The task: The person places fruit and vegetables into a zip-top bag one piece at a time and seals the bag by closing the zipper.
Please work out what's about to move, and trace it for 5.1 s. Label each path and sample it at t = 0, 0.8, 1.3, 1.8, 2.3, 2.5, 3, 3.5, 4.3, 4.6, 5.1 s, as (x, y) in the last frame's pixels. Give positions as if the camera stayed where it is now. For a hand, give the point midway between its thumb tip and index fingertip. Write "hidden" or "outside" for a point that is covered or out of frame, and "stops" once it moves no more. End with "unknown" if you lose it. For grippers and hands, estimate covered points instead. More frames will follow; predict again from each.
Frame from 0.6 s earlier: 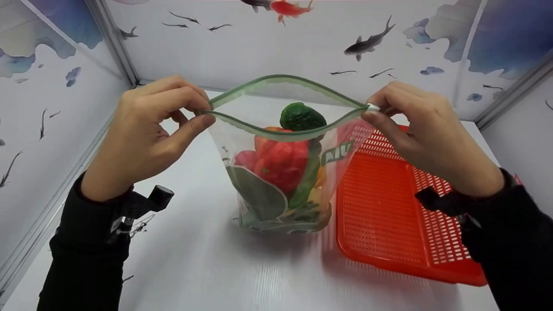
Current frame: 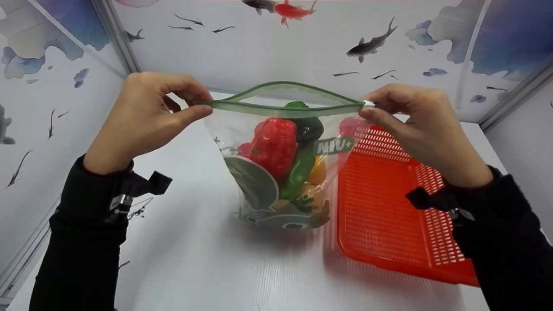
clear zip-top bag with green dinosaur print, filled with fruit and vegetables: (283, 161) (285, 166) (286, 163) (286, 165) (287, 165) (285, 166) (285, 167) (288, 167) (290, 165) (289, 177) (287, 212)
left hand: (216, 109) (335, 107) (327, 109) (350, 109) (336, 112) (323, 112) (307, 115) (280, 115) (220, 106) (211, 118) (203, 133)
right hand: (365, 115) (359, 113) (366, 112) (362, 115) (369, 116) (369, 117) (370, 119) (384, 119) (394, 120) (399, 130) (412, 158)

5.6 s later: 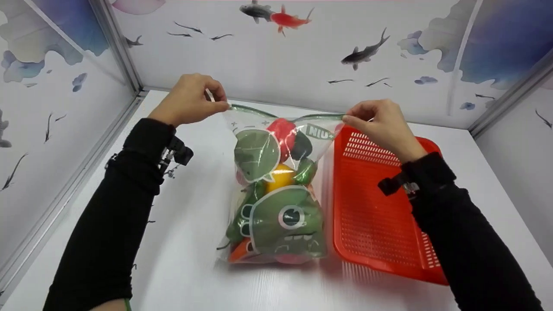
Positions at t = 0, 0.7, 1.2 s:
left hand: (229, 109) (236, 120) (246, 107)
right hand: (347, 123) (342, 135) (369, 128)

